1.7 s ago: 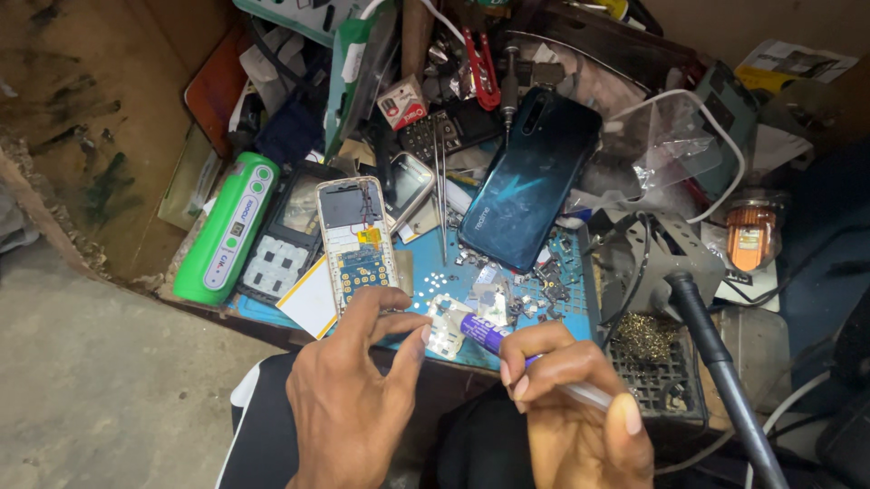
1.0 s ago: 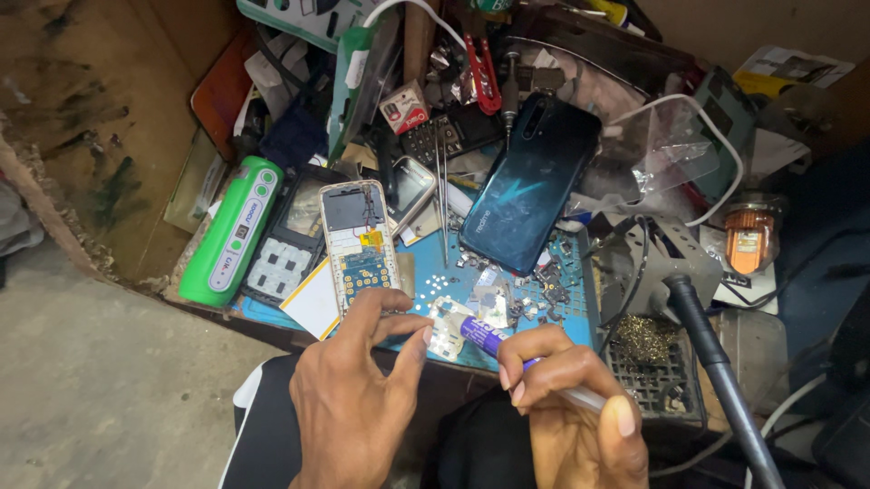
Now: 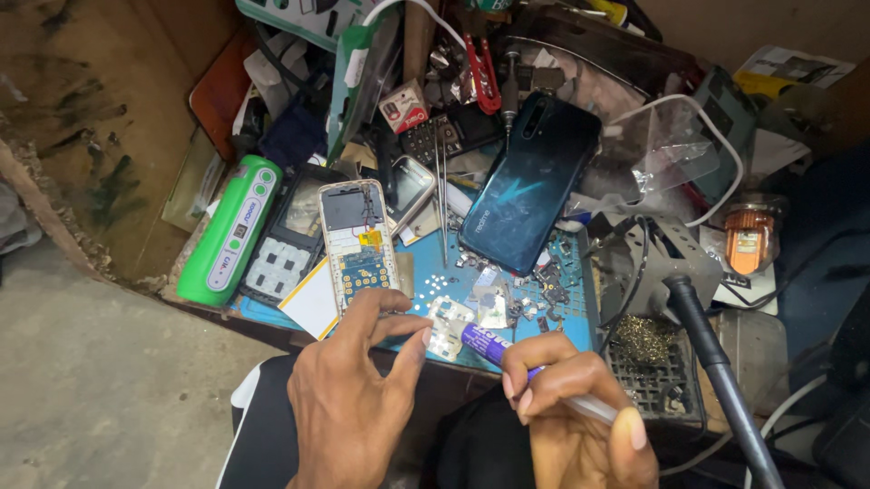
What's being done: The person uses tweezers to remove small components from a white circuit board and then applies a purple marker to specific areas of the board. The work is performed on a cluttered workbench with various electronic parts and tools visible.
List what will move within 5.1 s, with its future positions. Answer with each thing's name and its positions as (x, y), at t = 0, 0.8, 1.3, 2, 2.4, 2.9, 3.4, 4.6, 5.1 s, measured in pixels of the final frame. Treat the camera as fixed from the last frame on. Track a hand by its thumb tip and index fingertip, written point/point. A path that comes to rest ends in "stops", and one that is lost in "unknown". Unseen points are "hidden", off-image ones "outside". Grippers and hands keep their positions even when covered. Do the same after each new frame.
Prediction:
purple-labelled paste syringe: (496, 349) (489, 351) (491, 350) (504, 357) (504, 357) (510, 357) (538, 362) (523, 361) (528, 367)
right hand: (644, 416)/(531, 414) (631, 421)/(518, 411) (640, 421)/(526, 418) (653, 417)/(544, 424) (648, 418)/(539, 425) (652, 419)/(547, 429) (699, 425)/(589, 429) (665, 418)/(562, 429) (676, 430)/(576, 440)

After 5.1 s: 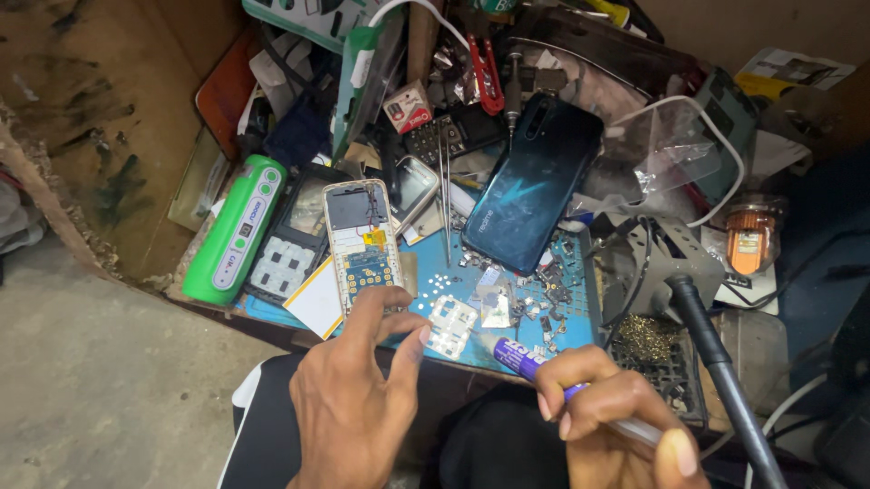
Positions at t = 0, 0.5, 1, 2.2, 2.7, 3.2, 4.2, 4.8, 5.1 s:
purple-labelled paste syringe: (530, 368) (541, 368) (531, 372) (512, 367) (505, 365) (504, 364) (504, 358) (489, 356) (490, 357)
right hand: (679, 431)/(579, 441) (701, 428)/(592, 441) (681, 426)/(574, 439) (659, 424)/(557, 444) (646, 427)/(543, 432) (643, 424)/(541, 431) (651, 421)/(547, 432) (626, 415)/(523, 417) (627, 415)/(523, 420)

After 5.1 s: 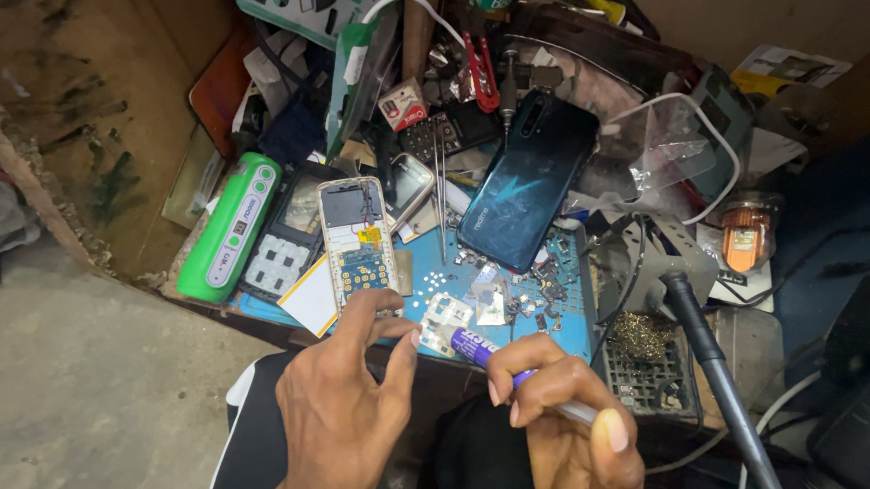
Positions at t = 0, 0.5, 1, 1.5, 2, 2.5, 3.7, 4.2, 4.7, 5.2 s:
purple-labelled paste syringe: (487, 356) (496, 357) (487, 361) (489, 360) (506, 359) (507, 363) (505, 365) (539, 364) (534, 375) (531, 375)
left hand: (408, 337)/(390, 294) (409, 339)/(389, 296) (409, 338)/(391, 296) (411, 336)/(393, 296) (412, 336)/(392, 294) (410, 337)/(393, 295) (414, 338)/(394, 298) (416, 338)/(394, 303) (433, 344)/(404, 302) (436, 345)/(404, 301)
right hand: (623, 414)/(520, 419) (639, 418)/(536, 428) (627, 415)/(527, 423) (630, 420)/(529, 434) (660, 425)/(556, 432) (653, 413)/(551, 434) (647, 420)/(540, 430) (707, 429)/(596, 449) (697, 434)/(586, 451) (689, 431)/(578, 444)

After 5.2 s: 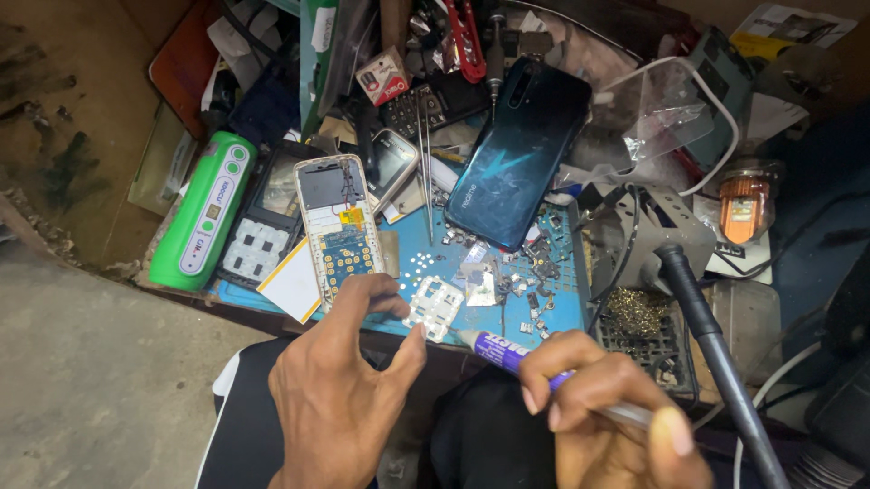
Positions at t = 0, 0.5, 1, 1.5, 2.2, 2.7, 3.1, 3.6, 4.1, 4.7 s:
purple-labelled paste syringe: (517, 357) (511, 359) (536, 349) (513, 346) (509, 343) (489, 346) (511, 345) (507, 347) stops
left hand: (420, 330)/(384, 285) (422, 328)/(400, 282) (421, 331)/(406, 293) (418, 329)/(401, 281) (403, 328)/(378, 283) (405, 324)/(384, 290) (404, 326)/(384, 295) stops
right hand: (678, 411)/(566, 426) (665, 409)/(556, 428) (709, 415)/(589, 422) (663, 410)/(553, 412) (666, 418)/(553, 412) (636, 409)/(532, 414) (669, 408)/(558, 420) (666, 415)/(559, 422) (664, 410)/(555, 415) (656, 410)/(548, 421)

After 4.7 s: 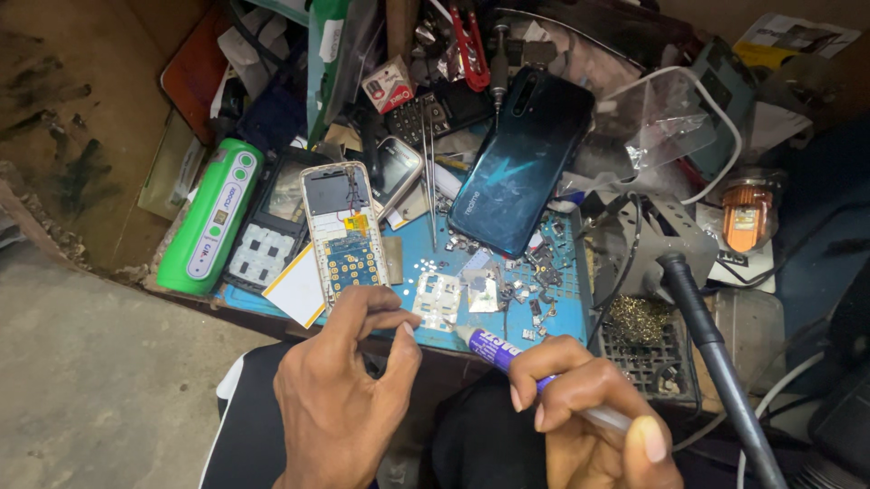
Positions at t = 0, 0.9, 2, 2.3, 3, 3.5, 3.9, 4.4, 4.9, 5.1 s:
purple-labelled paste syringe: (507, 356) (500, 361) (520, 364) (520, 364) (529, 354) (517, 354) (531, 353) (520, 354) (540, 354) (507, 357)
left hand: (407, 331)/(386, 304) (407, 330)/(386, 303) (406, 327)/(388, 300) (408, 325)/(389, 300) (408, 323)/(389, 298) (391, 326)/(375, 300) (394, 328)/(377, 292) (395, 327)/(378, 292) (400, 325)/(377, 281) (400, 323)/(377, 284)
right hand: (659, 418)/(551, 428) (652, 422)/(548, 428) (674, 432)/(569, 441) (673, 430)/(568, 439) (691, 424)/(576, 434) (661, 418)/(556, 422) (697, 436)/(576, 430) (670, 421)/(564, 421) (707, 436)/(585, 430) (661, 434)/(560, 436)

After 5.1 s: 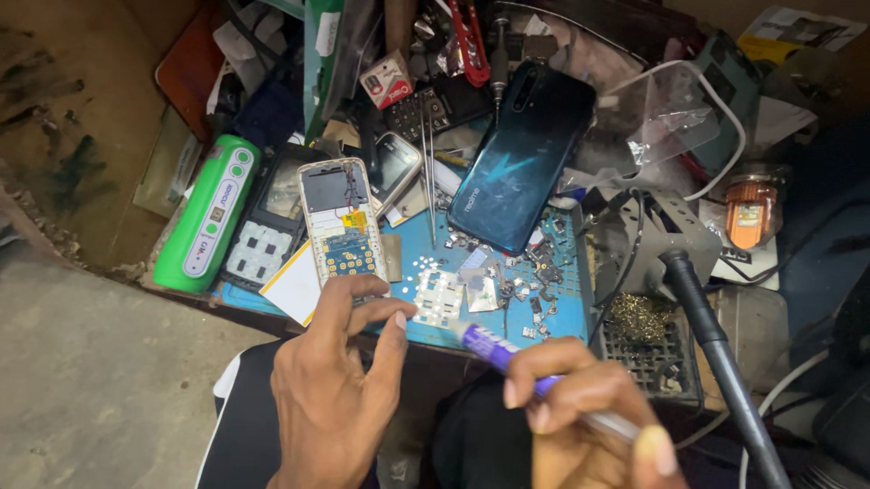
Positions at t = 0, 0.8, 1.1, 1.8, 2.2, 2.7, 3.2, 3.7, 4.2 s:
purple-labelled paste syringe: (504, 355) (477, 356) (472, 357) (566, 337) (543, 310) (551, 262) (562, 254) (552, 264) (558, 281)
right hand: (658, 432)/(557, 433) (620, 415)/(519, 425) (608, 423)/(504, 427) (676, 471)/(569, 393) (538, 394)/(497, 337) (503, 349)/(477, 315) (513, 348)/(488, 300) (553, 378)/(499, 313) (495, 361)/(484, 327)

